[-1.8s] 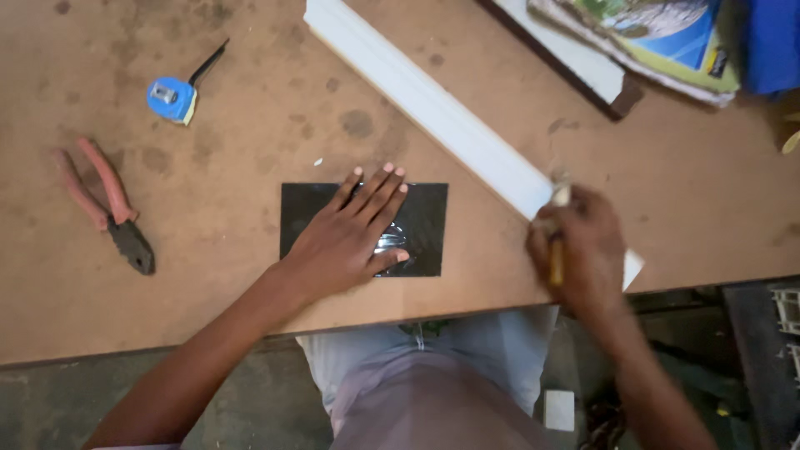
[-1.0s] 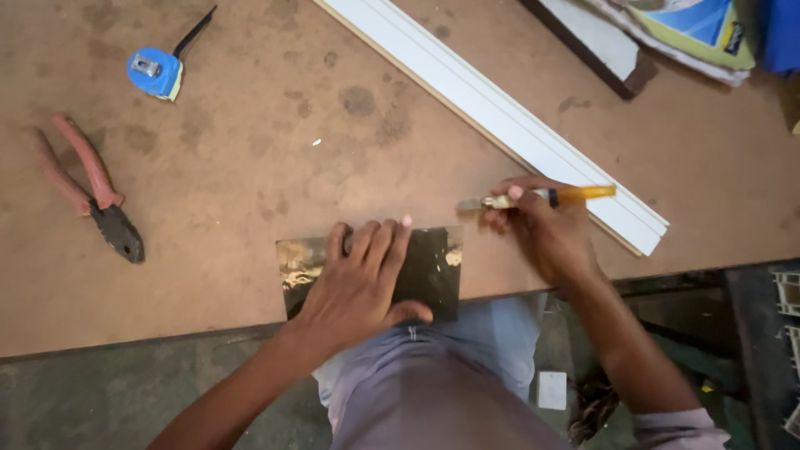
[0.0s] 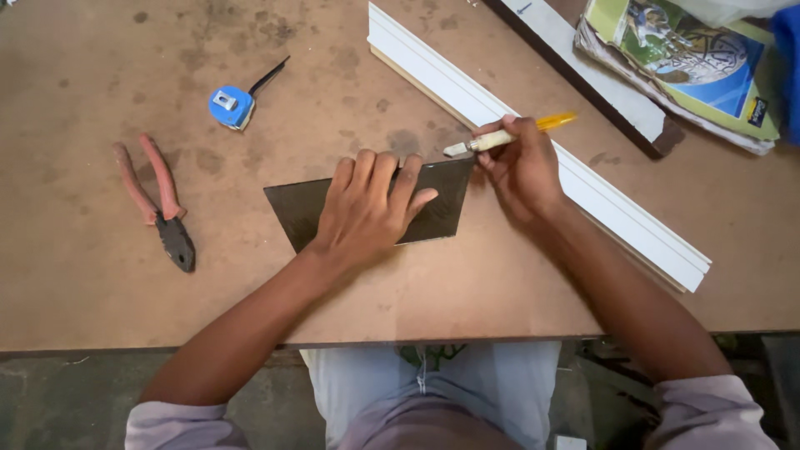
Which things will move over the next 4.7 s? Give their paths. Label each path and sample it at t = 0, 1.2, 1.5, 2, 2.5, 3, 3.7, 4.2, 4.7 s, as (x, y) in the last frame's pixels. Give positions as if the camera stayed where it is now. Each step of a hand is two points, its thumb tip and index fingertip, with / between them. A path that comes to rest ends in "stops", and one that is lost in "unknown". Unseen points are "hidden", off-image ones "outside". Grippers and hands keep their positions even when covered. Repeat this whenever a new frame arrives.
dark rectangular glass sheet: (372, 209) (373, 212) (375, 211) (367, 206) (366, 209) (367, 208) (353, 198) (341, 196) (338, 215)
glass cutter with amber handle: (510, 135) (509, 137) (511, 149) (506, 145) (507, 160) (506, 167) (513, 138) (489, 189) (490, 162)
narrow dark glass strip: hidden hidden hidden hidden hidden hidden (463, 218) (456, 225) (453, 158)
left hand: (431, 192)/(413, 158) (432, 198)/(414, 164) (434, 203)/(416, 168) (429, 196)/(410, 159) (430, 198)/(412, 162) (431, 199)/(412, 164) (415, 183)/(396, 143) (402, 171)/(381, 139) (380, 167)/(378, 162)
right hand: (511, 114)/(495, 123) (513, 124)/(487, 135) (510, 132)/(489, 146) (474, 163)/(484, 144) (467, 177)/(486, 158) (467, 177)/(492, 171) (480, 139)/(489, 141) (481, 205)/(474, 194) (478, 170)/(476, 158)

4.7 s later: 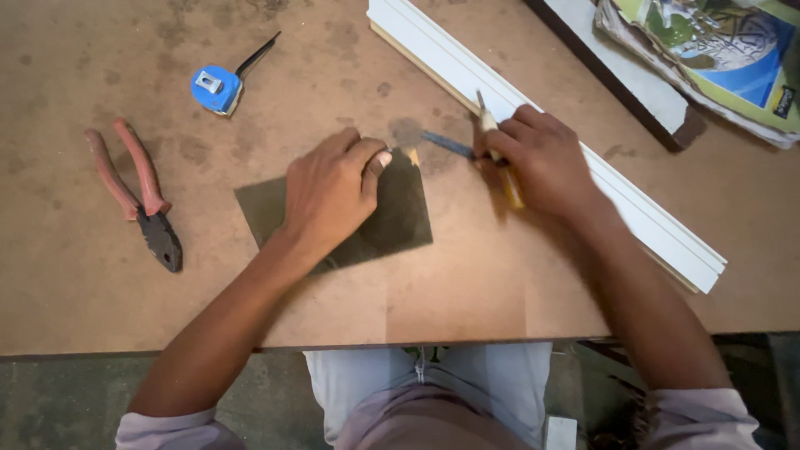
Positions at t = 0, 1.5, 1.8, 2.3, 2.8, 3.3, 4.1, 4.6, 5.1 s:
dark rectangular glass sheet: (338, 212) (382, 247) stops
glass cutter with amber handle: (499, 153) (486, 126) (499, 137) stops
blue and white tape measure: (216, 90) (213, 89) (221, 100) (389, 312) (498, 310) (450, 289) (443, 290) (512, 281) (514, 286)
left hand: (382, 159)/(379, 153) (245, 144)/(249, 79) (245, 122)/(257, 97) (350, 306)/(350, 275) (336, 335)/(333, 330) (346, 331)/(332, 331) (386, 342)/(362, 311) (379, 341)/(354, 313) (376, 342)/(351, 315)
right hand: (486, 161)/(484, 149) (485, 126)/(489, 115) (495, 128)/(477, 131) (408, 356)/(396, 255) (474, 303)/(480, 291) (429, 282)/(445, 271) (422, 284)/(438, 272) (483, 277)/(491, 269) (484, 279)/(491, 273)

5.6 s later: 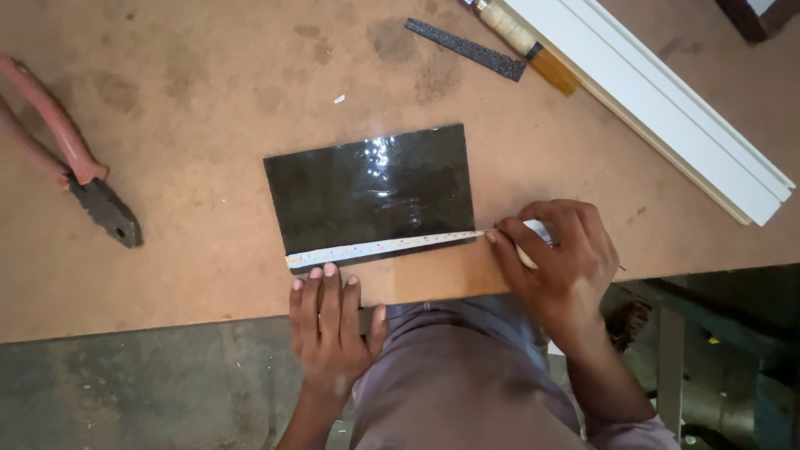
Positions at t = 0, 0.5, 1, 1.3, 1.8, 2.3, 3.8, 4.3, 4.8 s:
blue and white tape measure: (534, 241) (533, 244) (533, 243) (534, 243) (533, 242) (542, 160) (527, 146) stops
left hand: (377, 304)/(350, 278) (376, 312)/(346, 285) (377, 315)/(347, 287) (378, 312)/(347, 285) (379, 311)/(347, 284) (394, 297)/(364, 269) (447, 253)/(408, 190) stops
right hand: (498, 229)/(508, 227) (498, 233)/(507, 226) (496, 232)/(507, 226) (497, 230)/(508, 224) (497, 230)/(509, 226) (506, 150)/(519, 146) (491, 142)/(499, 136) stops

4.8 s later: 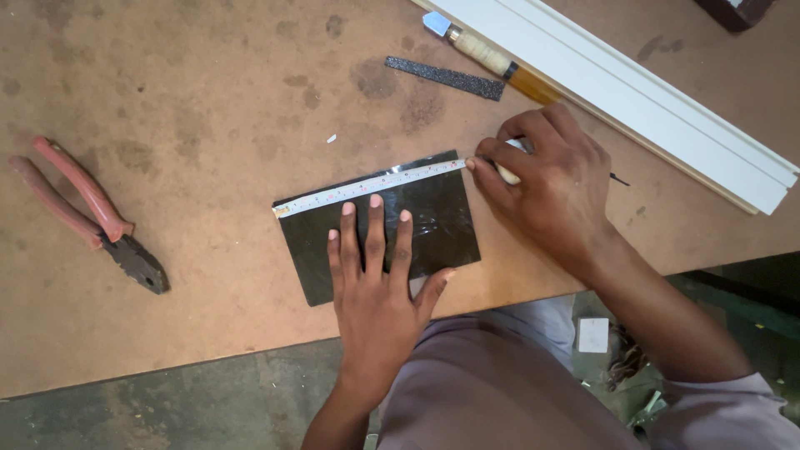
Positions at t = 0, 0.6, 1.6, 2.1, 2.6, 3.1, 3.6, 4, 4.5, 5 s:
left hand: (450, 270)/(405, 214) (449, 270)/(403, 213) (450, 270)/(403, 212) (451, 270)/(404, 212) outside/(534, 374) outside outside outside outside (476, 367)/(482, 349)

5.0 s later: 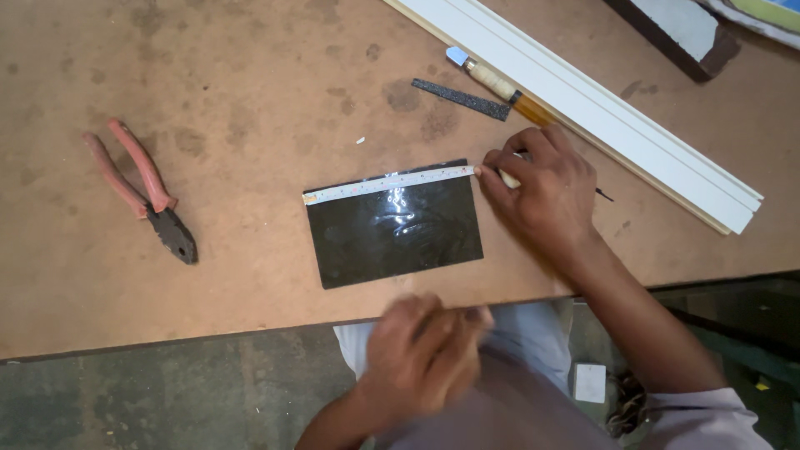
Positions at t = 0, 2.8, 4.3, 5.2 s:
blue and white tape measure: (512, 172) hidden (492, 267) (428, 359)
long white frame profile: (558, 85) (558, 85) (558, 85) (528, 74)
right hand: (481, 169)/(491, 164) (458, 217)/(444, 198) (474, 274)/(485, 242) (645, 208)/(699, 150)

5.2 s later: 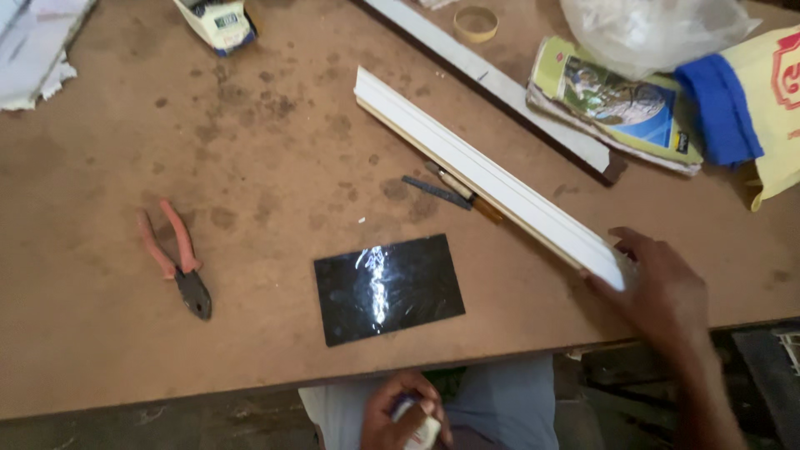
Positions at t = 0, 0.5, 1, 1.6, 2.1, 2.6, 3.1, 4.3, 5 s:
glass cutter with amber handle: (465, 191) (465, 191) (465, 191) (465, 191) (465, 191) (485, 167) (487, 138) stops
narrow dark glass strip: (438, 193) (438, 193) (438, 193) (438, 193) (438, 193) (464, 177) (482, 174) (525, 161) (516, 152)
blue and white tape measure: (416, 423) (355, 378) (424, 367) (505, 287) (505, 272) (487, 186) (502, 183) (541, 172) (537, 157)
long white frame profile: (488, 179) (388, 210) (390, 211) (393, 218) (418, 223) (422, 220) (418, 219) stops
left hand: (431, 400)/(430, 391) (375, 359)/(364, 330) (431, 375)/(405, 312) (461, 332)/(409, 274) (478, 349)/(431, 286) (475, 349)/(433, 286) (476, 349)/(431, 287) (480, 353)/(425, 289) (458, 326)/(425, 230)
right hand: (586, 276)/(615, 231) (413, 343)/(428, 296) (439, 403)/(429, 360) (498, 306)/(492, 273) (497, 287)/(489, 254) (475, 202)/(474, 185) (489, 189)/(494, 177) (519, 172)/(539, 163) (523, 164)/(539, 142)

